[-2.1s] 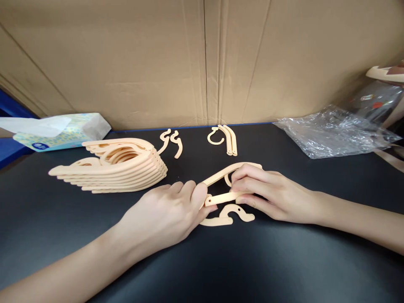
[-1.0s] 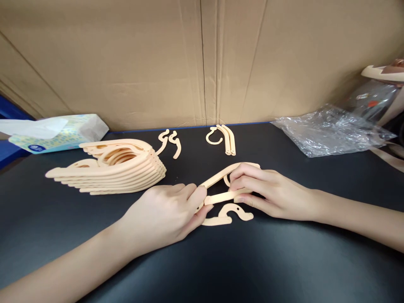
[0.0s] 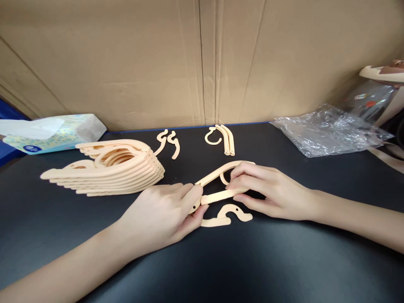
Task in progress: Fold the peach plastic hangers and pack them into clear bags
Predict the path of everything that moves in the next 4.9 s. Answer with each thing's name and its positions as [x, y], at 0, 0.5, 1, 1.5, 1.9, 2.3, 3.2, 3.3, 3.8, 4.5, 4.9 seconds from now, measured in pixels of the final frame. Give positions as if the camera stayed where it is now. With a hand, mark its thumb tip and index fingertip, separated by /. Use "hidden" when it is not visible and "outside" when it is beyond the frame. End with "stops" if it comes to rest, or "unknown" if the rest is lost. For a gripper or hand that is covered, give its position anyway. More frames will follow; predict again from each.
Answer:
peach folding hanger body with hook: [224, 181] [224, 180] [223, 181] [223, 181] [223, 181] [224, 182] [226, 181] [226, 181] [230, 178] [234, 180] [234, 179]
peach notched hanger extension arm: [193, 207] [193, 205] [191, 202] [192, 202] hidden hidden hidden hidden hidden [186, 182] [188, 181]
left hand: [203, 199]/[191, 209] [200, 198]/[197, 201] [196, 197]/[200, 199] [195, 198]/[201, 198] [193, 198]/[201, 197] [194, 195]/[195, 199] [194, 194]/[193, 199] [196, 193]/[194, 197] [197, 195]/[199, 197] [205, 208]/[198, 211] [207, 208]/[206, 195]
right hand: [236, 196]/[232, 197] [236, 193]/[231, 195] [234, 194]/[231, 196] [234, 194]/[231, 196] [235, 193]/[230, 189] [235, 182]/[229, 180] [239, 176]/[228, 175] [239, 175]/[227, 174] [241, 171]/[231, 170] [238, 173]/[229, 168] [238, 173]/[230, 169]

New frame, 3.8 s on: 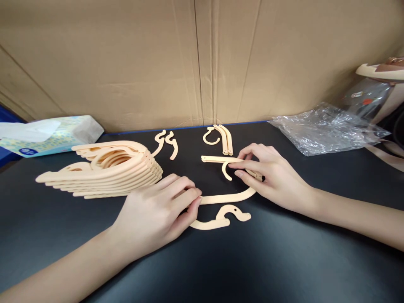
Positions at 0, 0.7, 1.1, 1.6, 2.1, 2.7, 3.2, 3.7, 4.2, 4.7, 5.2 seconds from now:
peach folding hanger body with hook: [228, 178] [233, 180] [232, 179] [232, 177] [232, 180] [231, 182] [230, 183] [230, 182] [227, 181] [222, 185] [220, 186]
peach notched hanger extension arm: hidden [184, 183] [186, 181] [190, 180] [201, 183] [212, 195] [211, 200] [211, 202] [213, 201] [212, 190] [210, 184]
left hand: [195, 196]/[198, 198] [204, 209]/[197, 212] [205, 208]/[204, 195] [206, 204]/[198, 182] [205, 213]/[205, 201] [202, 216]/[211, 206] [203, 214]/[211, 205] [203, 211]/[208, 200] [200, 202]/[209, 198] [195, 192]/[200, 193] [197, 192]/[204, 185]
right hand: [239, 171]/[229, 170] [237, 172]/[227, 167] [237, 173]/[228, 168] [237, 172]/[228, 167] [236, 173]/[228, 167] [236, 176]/[228, 170] [236, 176]/[228, 171] [236, 177]/[228, 172] [235, 177]/[225, 172] [234, 181]/[224, 176] [235, 187]/[225, 182]

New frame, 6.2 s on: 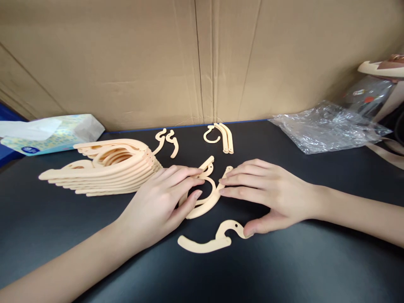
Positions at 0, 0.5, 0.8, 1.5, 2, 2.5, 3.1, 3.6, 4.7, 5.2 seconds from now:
peach folding hanger body with hook: [207, 189] [206, 190] [205, 190] [201, 186] [195, 190] [196, 185] [197, 187] stops
peach notched hanger extension arm: [203, 175] [204, 170] [204, 170] [200, 168] [195, 173] [195, 168] [199, 168] [200, 171] stops
peach notched hanger extension arm: [220, 239] [218, 227] [217, 222] [255, 231] [261, 197] [262, 193] [262, 191] [264, 190] [248, 180] [248, 180]
left hand: [197, 191]/[206, 181] [202, 200]/[212, 194] [201, 202]/[214, 200] [201, 197]/[201, 198] [205, 207]/[213, 205] [201, 205]/[213, 208] [195, 189]/[202, 178] [187, 183]/[199, 182] [183, 185]/[199, 182] [205, 210]/[223, 193]
right hand: [240, 238]/[221, 196] [241, 222]/[234, 210] [243, 207]/[226, 208] [242, 222]/[237, 210] [236, 195]/[240, 194] [240, 189]/[238, 194] [240, 189]/[239, 195] [242, 189]/[240, 194] [239, 188]/[237, 184] [242, 186]/[242, 187]

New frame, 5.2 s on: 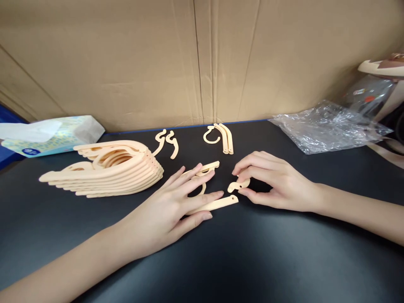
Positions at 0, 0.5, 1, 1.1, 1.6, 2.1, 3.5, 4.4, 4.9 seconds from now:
peach notched hanger extension arm: [203, 173] [208, 175] [209, 178] [209, 178] [210, 178] [212, 180] [202, 172] [194, 166] [195, 162]
peach notched hanger extension arm: [249, 181] [251, 181] [247, 179] [247, 180] [248, 188] [249, 195] [247, 197] [225, 186] [231, 200]
left hand: [206, 211]/[224, 194] [203, 206]/[222, 193] [206, 206]/[209, 209] [205, 206]/[208, 209] [207, 208]/[208, 212] [207, 210]/[211, 210] [206, 205]/[211, 192] [216, 215]/[204, 170] [217, 228]/[200, 166]
right hand: [242, 187]/[242, 188] [244, 180]/[246, 186] [243, 181]/[241, 185] [243, 182]/[241, 187] [240, 195]/[236, 190] [242, 198]/[241, 193] [247, 195]/[244, 196] [245, 200]/[233, 205] [244, 238]/[241, 213]

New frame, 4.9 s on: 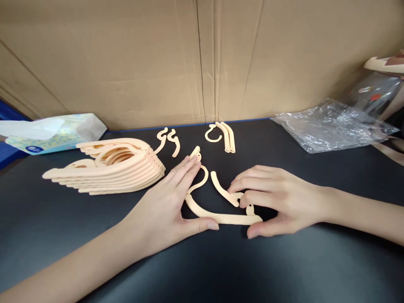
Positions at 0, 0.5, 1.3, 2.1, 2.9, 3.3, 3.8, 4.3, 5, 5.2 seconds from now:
peach folding hanger body with hook: [202, 192] [205, 188] [208, 188] [209, 193] [231, 210] [230, 209] [227, 222] [220, 208] [224, 212] [225, 212]
peach notched hanger extension arm: [196, 160] [198, 160] [201, 161] [213, 175] [216, 195] [215, 195] [207, 219] [205, 217] [207, 221] [209, 221]
peach notched hanger extension arm: [232, 199] [226, 202] [228, 199] [219, 193] [241, 206] [241, 204] [227, 203] [209, 193] [213, 193] [215, 193]
left hand: [218, 226]/[201, 164] [215, 220]/[204, 164] [213, 214]/[208, 163] [207, 213]/[219, 168] [202, 205]/[219, 192] [207, 213]/[220, 198] [219, 245]/[224, 186] [219, 235]/[216, 182] [221, 246]/[210, 195] [221, 243]/[212, 196]
right hand: [246, 236]/[243, 211] [247, 209]/[240, 212] [246, 196]/[237, 200] [243, 192]/[234, 191] [242, 212]/[230, 196] [237, 203]/[234, 193] [242, 232]/[220, 201] [235, 210]/[237, 199] [244, 221]/[256, 217] [245, 221]/[262, 214]

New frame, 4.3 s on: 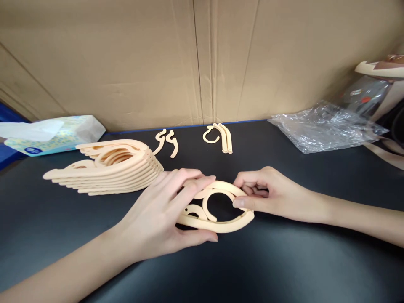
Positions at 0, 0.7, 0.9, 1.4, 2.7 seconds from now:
peach folding hanger body with hook: [216, 207] [220, 210] [221, 211] [224, 212] [217, 213]
peach notched hanger extension arm: [202, 215] [204, 219] [206, 219] [209, 222] [204, 224]
peach notched hanger extension arm: [206, 192] [210, 192] [211, 192] [214, 193] [211, 192]
left hand: [216, 233]/[213, 181] [217, 243]/[206, 194] [217, 240]/[208, 195] [217, 246]/[210, 195] [218, 236]/[219, 194]
right hand: [231, 209]/[233, 197] [239, 218]/[251, 215] [239, 218]/[256, 211] [241, 215]/[253, 212] [234, 211]/[252, 213]

